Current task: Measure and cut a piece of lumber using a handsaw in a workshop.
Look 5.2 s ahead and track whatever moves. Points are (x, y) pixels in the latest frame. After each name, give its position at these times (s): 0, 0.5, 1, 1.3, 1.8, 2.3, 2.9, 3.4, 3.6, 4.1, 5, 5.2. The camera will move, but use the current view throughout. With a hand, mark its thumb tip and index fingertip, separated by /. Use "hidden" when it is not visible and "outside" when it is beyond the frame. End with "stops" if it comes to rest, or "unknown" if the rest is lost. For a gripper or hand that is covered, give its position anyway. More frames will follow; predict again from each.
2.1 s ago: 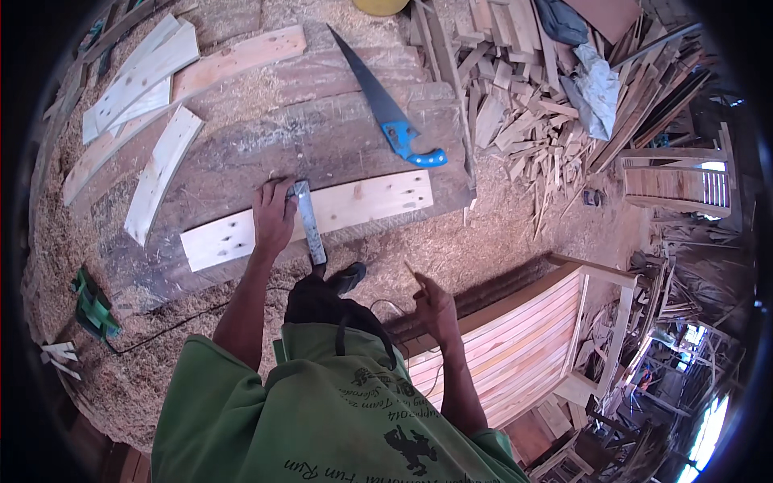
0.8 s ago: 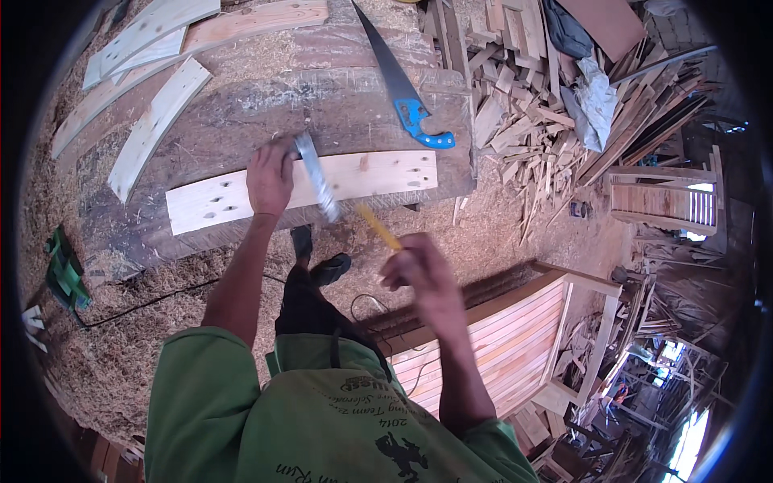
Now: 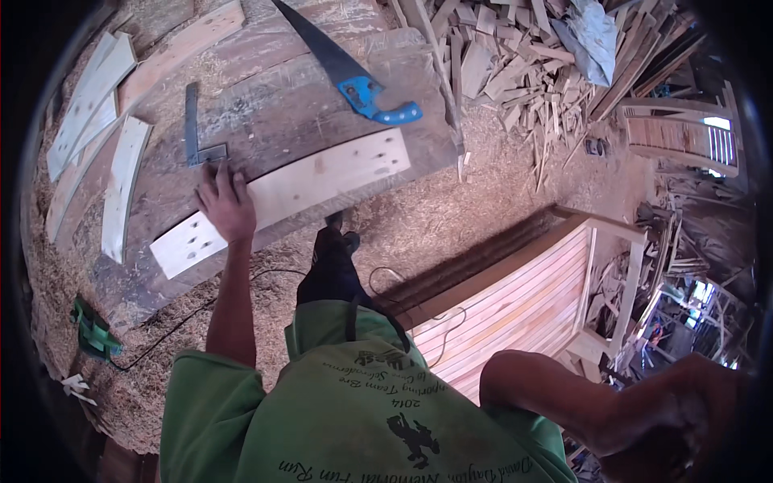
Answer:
handsaw with blue handle: (344, 70) (344, 70) (338, 77) (480, 58) (503, 90) (483, 90) (461, 65) (441, 42) (490, 97) (485, 94) (437, 46) (496, 101)
pale board with dark nail holes: (284, 193) (284, 206) (333, 188) (401, 117) (421, 77) (418, 80) (416, 86) stops
left hand: (241, 175)/(226, 158) (254, 240)/(232, 191) (308, 218)/(286, 168) (398, 145)/(381, 93) (416, 103)/(403, 52) (416, 53)/(390, 44) (418, 61)/(395, 54) (412, 58)/(395, 57) stops

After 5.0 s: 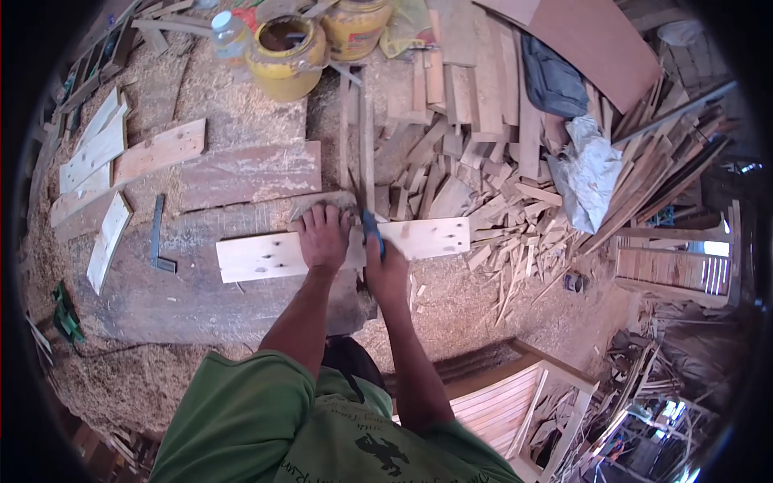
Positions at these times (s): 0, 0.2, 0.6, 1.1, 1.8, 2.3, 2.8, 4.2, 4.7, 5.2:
handsaw with blue handle: (365, 215) (386, 304) (375, 257) (373, 249) (387, 308) (386, 308) (389, 317) (378, 282) (379, 287) (378, 289)
right hand: (376, 250)/(377, 254) (399, 336)/(398, 333) (388, 296)/(389, 294) (383, 292)/(385, 292) (397, 341)/(400, 337) (396, 341)/(399, 337) (398, 348)/(400, 341) (388, 323)/(392, 319) (387, 330)/(390, 328) (392, 332)/(393, 331)

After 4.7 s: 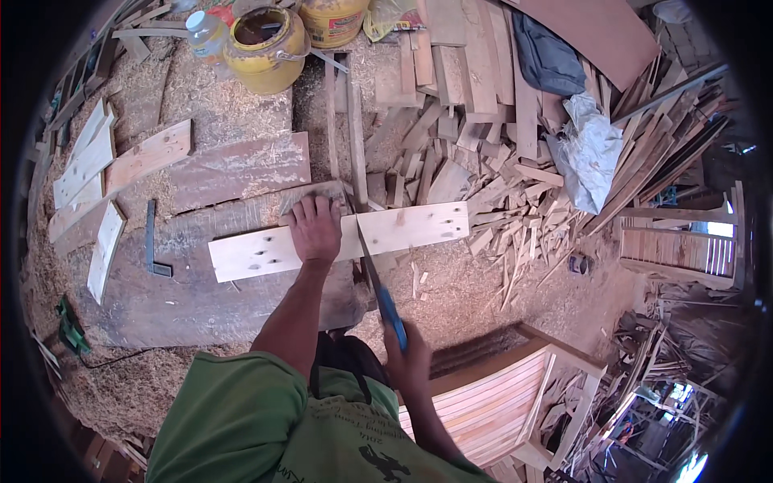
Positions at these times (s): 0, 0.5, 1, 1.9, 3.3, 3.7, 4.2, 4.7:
handsaw with blue handle: (376, 278) (375, 280) (374, 279) (364, 242) (365, 245) (379, 304) (383, 311) (383, 315)
right hand: (385, 322)/(389, 320) (391, 324)/(392, 322) (391, 323)/(390, 317) (375, 289)/(377, 288) (372, 283)/(375, 283) (390, 343)/(393, 336) (395, 346)/(397, 343) (392, 353)/(397, 346)

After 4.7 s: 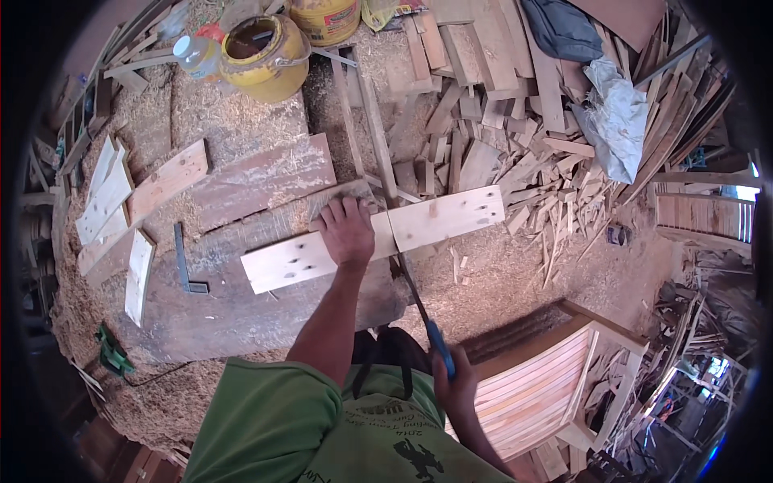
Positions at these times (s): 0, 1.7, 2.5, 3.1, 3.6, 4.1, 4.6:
handsaw with blue handle: (423, 312) (402, 241) (419, 306) (271, 240) (236, 235) stops
pale board with dark nail holes: (373, 237) (361, 238) (319, 252) (322, 250) (329, 247) (336, 248) (338, 249)
short pale wood offcut: hidden hidden (414, 210) (414, 210) (414, 210) (392, 208) (421, 250)
right hand: (434, 348)/(439, 341) (409, 281)/(415, 282) (425, 338)/(427, 329) (328, 292)/(325, 257) (414, 198)/(410, 190) (419, 201)/(407, 208) (430, 270)/(430, 260)

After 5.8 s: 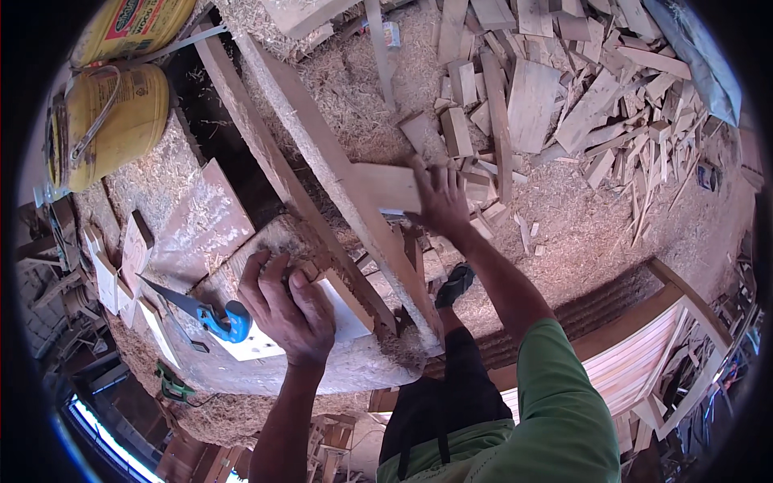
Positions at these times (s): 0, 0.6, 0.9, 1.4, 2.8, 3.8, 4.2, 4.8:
pale board with dark nail holes: (290, 320) (283, 324) (278, 320) (272, 327) (204, 353) (169, 332) (169, 331) (159, 335)
flat scrap wood piece: (389, 190) (406, 216) (382, 234) hidden hidden hidden hidden hidden
long pinkish plank: (132, 266) (132, 266) (132, 266) (132, 266) (132, 266) (142, 280) (122, 300) (154, 348)
left hand: (296, 275)/(283, 256) (299, 274)/(285, 256) (303, 275)/(289, 258) (309, 273)/(293, 256) (233, 370)/(203, 331) (179, 316)/(152, 307) (179, 315)/(150, 305) (151, 339)/(159, 320)
right hand: (410, 216)/(414, 161) (432, 231)/(429, 204) (408, 239)/(398, 219) (349, 175)/(335, 167) (458, 372)/(457, 368) (201, 206)/(165, 166) (141, 236)/(125, 191) (209, 425)/(205, 376)

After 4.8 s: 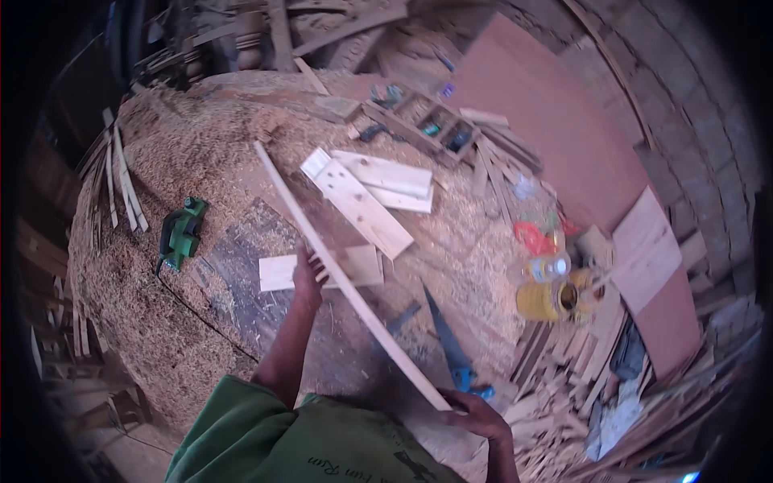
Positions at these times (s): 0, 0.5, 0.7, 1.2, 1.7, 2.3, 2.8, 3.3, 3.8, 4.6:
metal try square: (401, 321) (401, 321) (401, 321) (401, 321) (401, 326) (420, 376) (420, 376) (420, 376) (421, 376) (446, 448)
long pinkish plank: (344, 284) (323, 355) (327, 370) (342, 370) (350, 376) (350, 376) (336, 361) (330, 355) (353, 372) (373, 400)
left hand: (304, 245)/(317, 251) (308, 347)/(313, 343) (299, 349)/(314, 357) (352, 350)/(329, 358) (383, 332)/(373, 337) (373, 346)/(352, 330) (318, 325)/(309, 332) (307, 319)/(296, 316) (387, 347)/(379, 326) (435, 416)/(449, 410)
right hand: (440, 416)/(444, 390) (426, 438)/(446, 416) (427, 439)/(444, 415) (420, 445)/(452, 434) (451, 471)/(456, 466) outside outside outside outside outside

